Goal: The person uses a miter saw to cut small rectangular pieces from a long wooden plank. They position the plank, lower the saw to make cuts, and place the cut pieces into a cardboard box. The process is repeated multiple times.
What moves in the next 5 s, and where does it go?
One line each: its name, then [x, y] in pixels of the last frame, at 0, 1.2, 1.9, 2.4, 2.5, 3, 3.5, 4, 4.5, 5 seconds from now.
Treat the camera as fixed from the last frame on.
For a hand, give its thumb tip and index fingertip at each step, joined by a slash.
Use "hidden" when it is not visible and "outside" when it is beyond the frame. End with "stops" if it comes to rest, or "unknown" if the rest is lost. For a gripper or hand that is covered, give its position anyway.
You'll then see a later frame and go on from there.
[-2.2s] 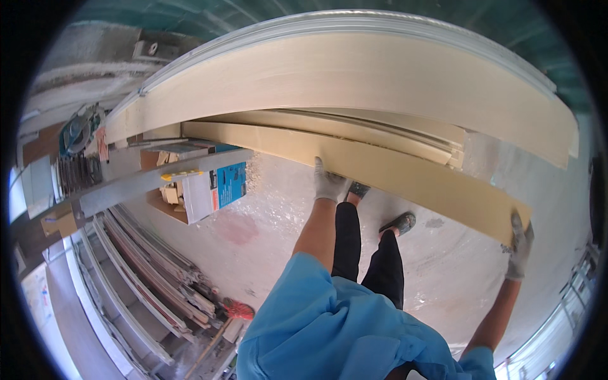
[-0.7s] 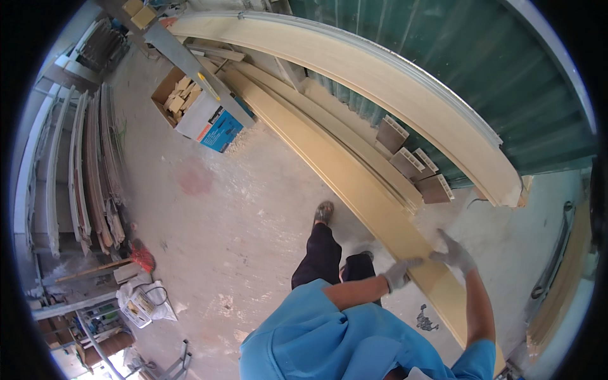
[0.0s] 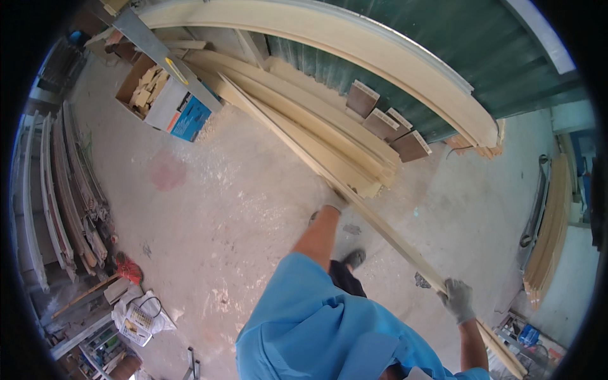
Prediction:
long pale wooden plank: [356, 201] [219, 216] [89, 170] [72, 141] [70, 131] [74, 89] [80, 71] [87, 49] [92, 41] [92, 39]
left hand: [320, 178]/[341, 173] [251, 270]/[280, 257] [91, 184]/[100, 173] [70, 145]/[77, 138] [69, 135]/[76, 128] [71, 92]/[76, 89] [76, 72]/[79, 70] [85, 50]/[90, 46] [89, 41]/[93, 39] [88, 39]/[91, 40]
right hand: [436, 296]/[445, 286] [392, 337]/[398, 327] [238, 214]/[243, 200] [153, 153]/[156, 143] [146, 144]/[148, 135] [122, 104]/[122, 97] [99, 89]/[99, 83] [105, 56]/[107, 48] [99, 44]/[104, 39] [95, 42]/[101, 36]

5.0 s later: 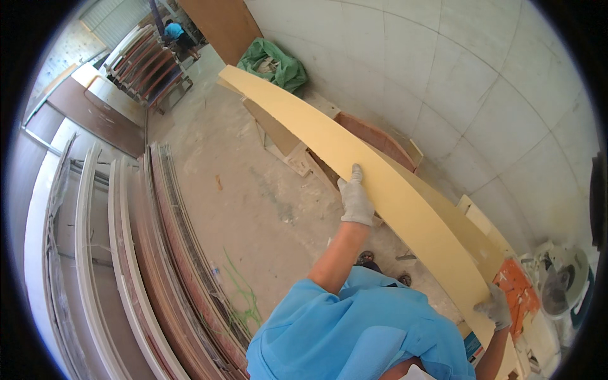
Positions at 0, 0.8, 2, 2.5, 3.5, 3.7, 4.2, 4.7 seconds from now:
long pale wooden plank: [380, 182] [424, 215] [443, 221] [476, 258] [467, 238] [466, 235] [484, 249] [487, 254]
left hand: [357, 164]/[354, 164] [342, 139]/[347, 142] [423, 208]/[432, 187] [470, 273]/[491, 260] [446, 245]/[468, 230] [440, 237]/[462, 224] [455, 249]/[481, 236] [461, 250]/[485, 238]
right hand: [476, 309]/[481, 284] [461, 236]/[466, 240] [471, 245]/[482, 242] [508, 321]/[503, 327] [503, 297]/[499, 304] [502, 291]/[497, 299] [512, 301]/[504, 304] [511, 298]/[504, 303]

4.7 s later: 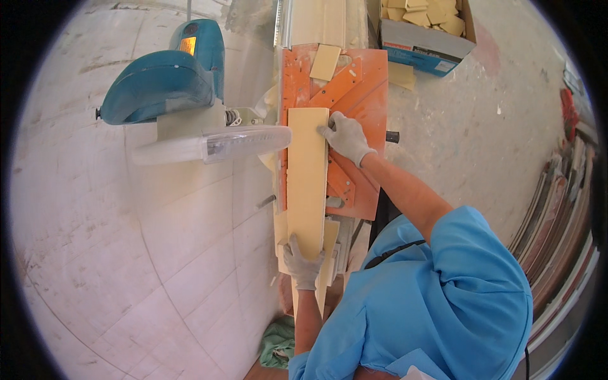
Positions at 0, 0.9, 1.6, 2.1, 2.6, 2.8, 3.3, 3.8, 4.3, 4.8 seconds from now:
long pale wooden plank: [305, 247] [303, 250] [304, 246] [304, 245] [314, 274] [313, 277] [311, 304] [312, 296] [313, 279] [310, 280]
left hand: [321, 251]/[292, 234] [322, 246]/[296, 229] [326, 247]/[297, 229] [326, 246]/[298, 228] [332, 226]/[303, 208] [327, 226]/[291, 214] [324, 310]/[297, 308] [328, 305]/[294, 297] [332, 280]/[299, 270] [329, 278]/[298, 267]
right hand: [320, 128]/[334, 128] [322, 117]/[332, 119] [323, 119]/[334, 122] [325, 122]/[335, 121] [341, 122]/[338, 111] [333, 175]/[298, 179] [336, 186]/[288, 191] [340, 204]/[294, 203] [339, 206]/[292, 212] [332, 206]/[292, 220]

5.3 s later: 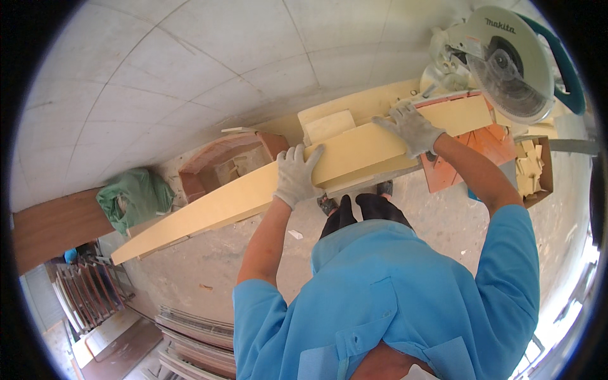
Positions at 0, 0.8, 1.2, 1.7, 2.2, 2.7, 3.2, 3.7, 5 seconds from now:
long pale wooden plank: [304, 169] [311, 167] [316, 164] [334, 155] [335, 155] [332, 156] [330, 153] [356, 143] [385, 136]
left hand: [320, 189]/[321, 146] [320, 190]/[321, 147] [350, 181]/[350, 140] [374, 175]/[376, 133] [377, 169]/[380, 128] [379, 167]/[381, 127] [376, 163]/[380, 127] [364, 161]/[371, 125] [383, 154]/[392, 120]
right hand: [410, 152]/[376, 117] [410, 152]/[378, 119] [443, 132]/[450, 126] [444, 129]/[452, 131] [451, 129]/[456, 132] [399, 161]/[390, 165] [394, 155]/[386, 161] [461, 140]/[456, 140] [470, 119]/[471, 124]

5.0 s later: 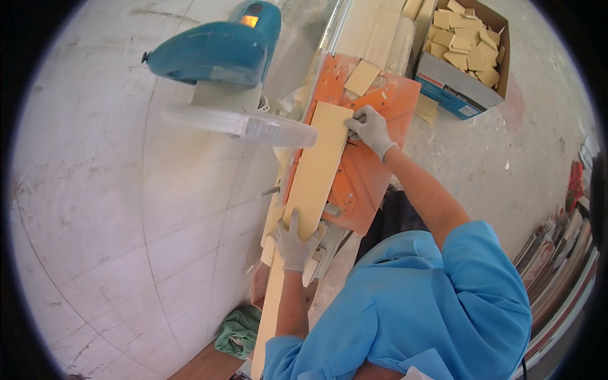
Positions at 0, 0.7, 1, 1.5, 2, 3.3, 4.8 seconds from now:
miter saw head with teal handle: [226, 90] [226, 90] [234, 93] [234, 96] [307, 114] [287, 102] [272, 101]
left hand: [317, 232]/[295, 210] [321, 227]/[298, 203] [323, 224]/[302, 200] [323, 223]/[302, 199] [323, 225]/[298, 201] [314, 225]/[292, 212] [311, 231]/[290, 214]
right hand: [347, 121]/[354, 119] [350, 84]/[356, 87] outside [159, 47]/[193, 48] [340, 85]/[332, 82] [241, 68]/[288, 84] [351, 84]/[360, 87]

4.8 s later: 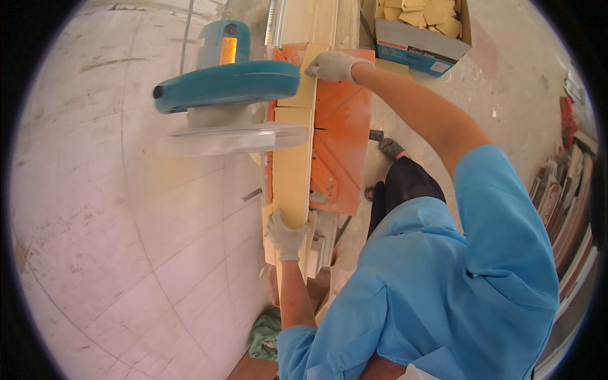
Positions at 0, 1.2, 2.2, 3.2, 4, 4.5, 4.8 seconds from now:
miter saw head with teal handle: [233, 109] [184, 112] [197, 119] [203, 117] [211, 116] [243, 111] [269, 109]
right hand: [304, 71]/[315, 72] [79, 119]/[121, 89] [119, 137]/[149, 125] [130, 122]/[154, 116] [133, 103]/[156, 107] [201, 100]/[206, 95] [297, 89]/[289, 84]

